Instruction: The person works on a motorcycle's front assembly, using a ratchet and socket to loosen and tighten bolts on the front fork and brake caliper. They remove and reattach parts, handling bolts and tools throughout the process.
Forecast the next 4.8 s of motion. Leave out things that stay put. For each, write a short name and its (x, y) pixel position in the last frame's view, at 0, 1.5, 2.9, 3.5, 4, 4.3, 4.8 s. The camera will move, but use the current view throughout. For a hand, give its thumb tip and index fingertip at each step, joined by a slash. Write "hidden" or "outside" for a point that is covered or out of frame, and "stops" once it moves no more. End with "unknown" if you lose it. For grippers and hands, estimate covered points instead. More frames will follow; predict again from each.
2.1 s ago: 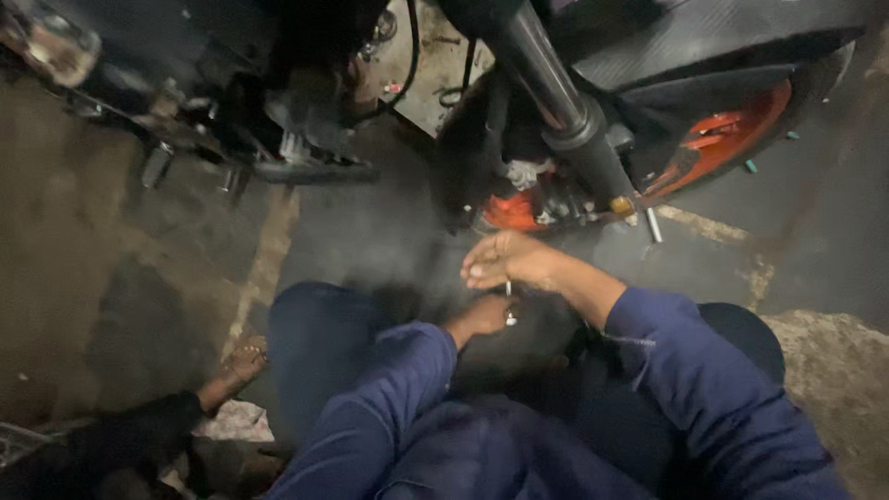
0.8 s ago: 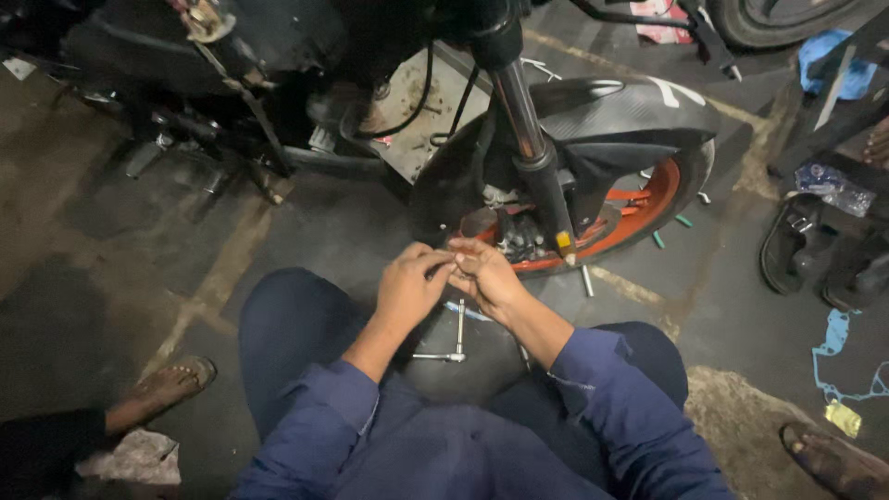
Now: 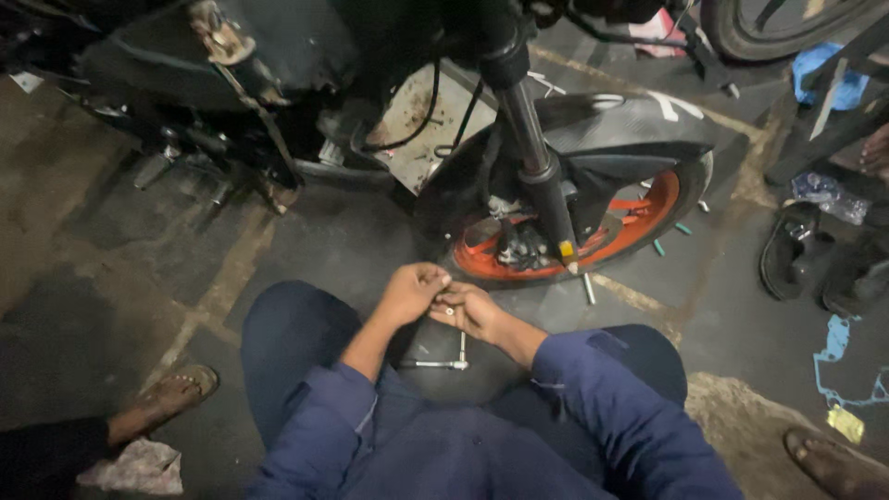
small silver nut: (449, 310) (429, 263) (399, 195) hidden hidden hidden hidden
left hand: (451, 277)/(453, 278) (422, 267)/(415, 253) (381, 203)/(379, 185) (402, 196)/(366, 141) (398, 189)/(357, 141) (396, 194)/(360, 143) (394, 195)/(359, 138)
right hand: (436, 289)/(422, 279) (439, 267)/(430, 262) (411, 194)/(409, 190) (409, 86)/(396, 72) (404, 68)/(394, 63) (410, 72)/(399, 63) (400, 64)/(389, 67)

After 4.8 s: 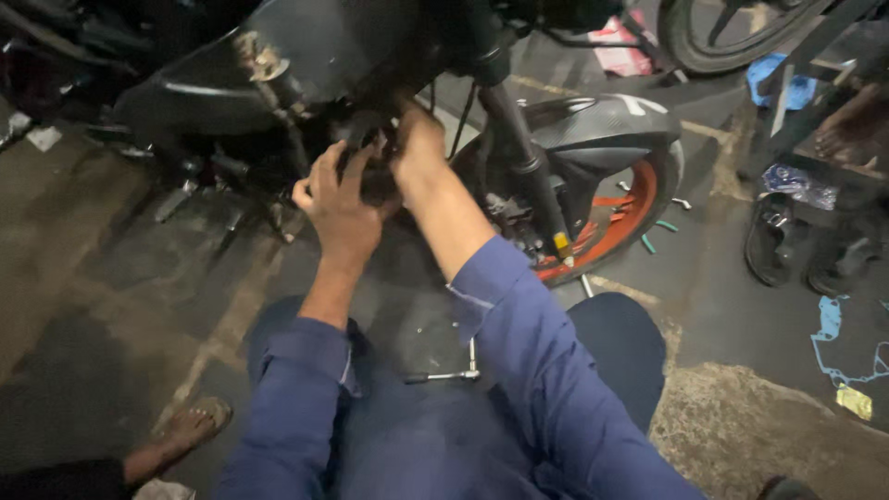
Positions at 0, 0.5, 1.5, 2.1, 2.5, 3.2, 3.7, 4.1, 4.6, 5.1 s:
right hand: (399, 89)/(389, 93) (388, 88)/(376, 90) (394, 93)/(381, 95) (396, 94)/(384, 95) (395, 92)/(380, 96) (400, 90)/(384, 96) (401, 94)/(388, 93) (410, 96)/(398, 92) (410, 98)/(399, 93) (408, 107)/(398, 98)

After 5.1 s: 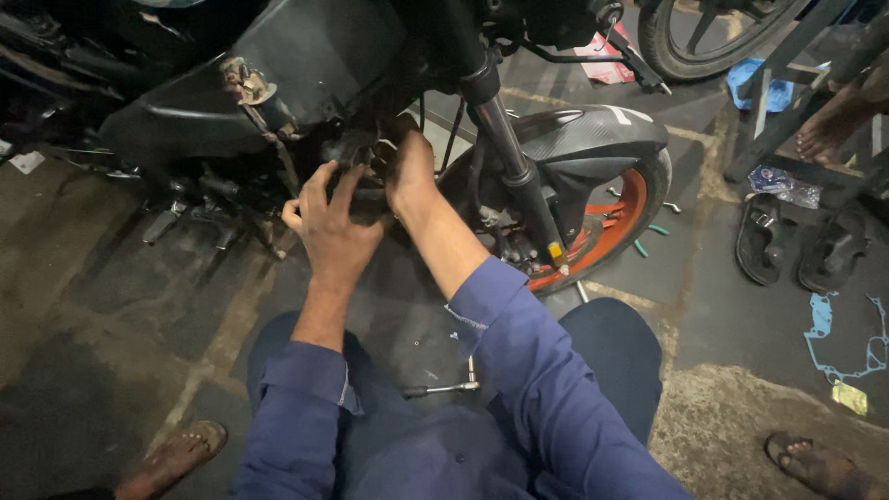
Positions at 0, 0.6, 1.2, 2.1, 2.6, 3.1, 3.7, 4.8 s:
left hand: (384, 206)/(359, 166) (391, 218)/(358, 172) (383, 231)/(341, 189) (352, 257)/(347, 252) unknown
right hand: (399, 124)/(388, 115) (414, 124)/(398, 122) (444, 367)/(447, 366) (419, 369)/(418, 365) (406, 445)/(400, 441) (407, 452)/(406, 448) (365, 369)/(364, 359) (418, 242)/(416, 231)

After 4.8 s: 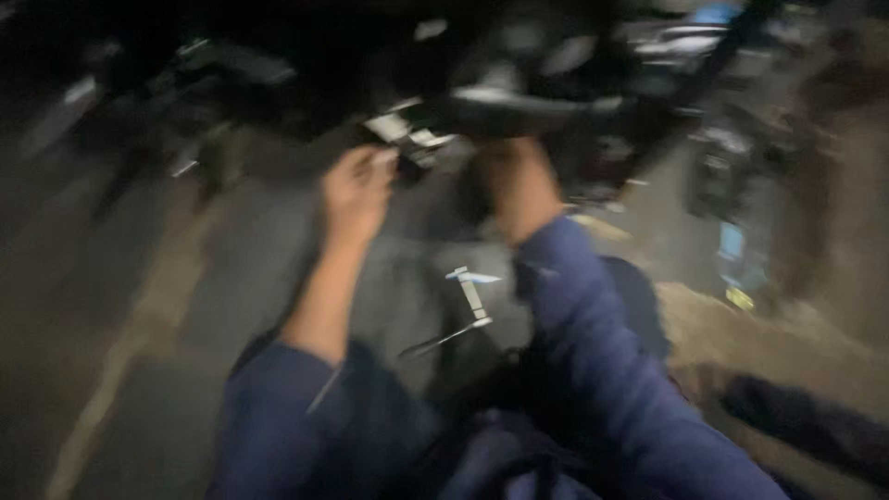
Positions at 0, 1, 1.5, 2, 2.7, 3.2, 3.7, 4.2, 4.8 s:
left hand: (384, 157)/(386, 158) (360, 160)/(367, 168) (380, 162)/(384, 171) (387, 162)/(393, 170) (383, 163)/(388, 175) (390, 163)/(395, 172) (390, 166)/(394, 176) (396, 171)/(399, 175) (400, 164)/(403, 172)
right hand: (490, 165)/(486, 150) (434, 118)/(422, 93) (439, 98)/(432, 75) (443, 99)/(437, 79) (420, 98)/(418, 80) (430, 100)/(429, 84) (412, 101)/(412, 86) (411, 107)/(412, 93) (420, 79)/(423, 66)

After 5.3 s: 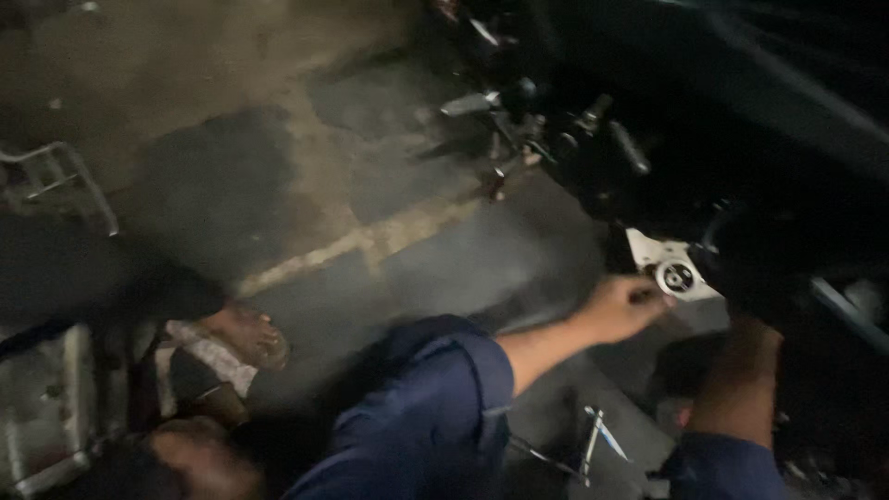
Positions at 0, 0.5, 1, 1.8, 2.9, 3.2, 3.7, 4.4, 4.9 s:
small dark fastener: hidden hidden hidden (645, 326) (619, 319) (612, 317) stops
left hand: (677, 300)/(671, 294) (701, 352)/(688, 342) (685, 342)/(675, 328) (673, 338)/(658, 331) (683, 336)/(684, 320) (619, 319)/(621, 314) stops
right hand: (755, 245)/(768, 240) (754, 289)/(766, 287) (757, 236)/(769, 233) (722, 252)/(733, 251) (646, 227)/(652, 222) (653, 221)/(653, 218) (665, 224)/(670, 217) (662, 225)/(658, 216) (654, 228)/(669, 211)

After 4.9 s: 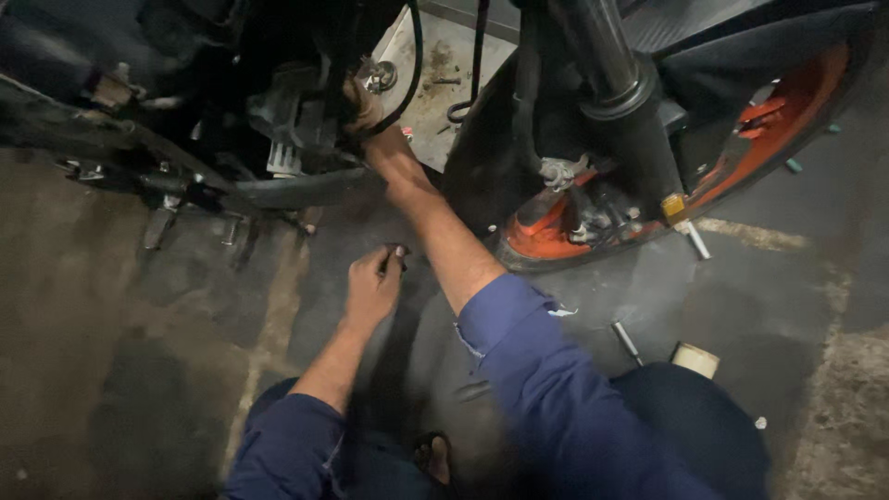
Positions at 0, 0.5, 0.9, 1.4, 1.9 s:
small dark fastener: (385, 260) (382, 262) (378, 263) (377, 265) (400, 275)
left hand: (397, 252)/(401, 252) (394, 253)/(398, 255) (390, 252)/(397, 252) (388, 252)/(390, 257) (412, 265)/(416, 262)
right hand: (354, 164)/(351, 141) (360, 154)/(357, 138) (357, 154)/(359, 134) (400, 68)/(434, 47) (422, 15)/(408, 7)

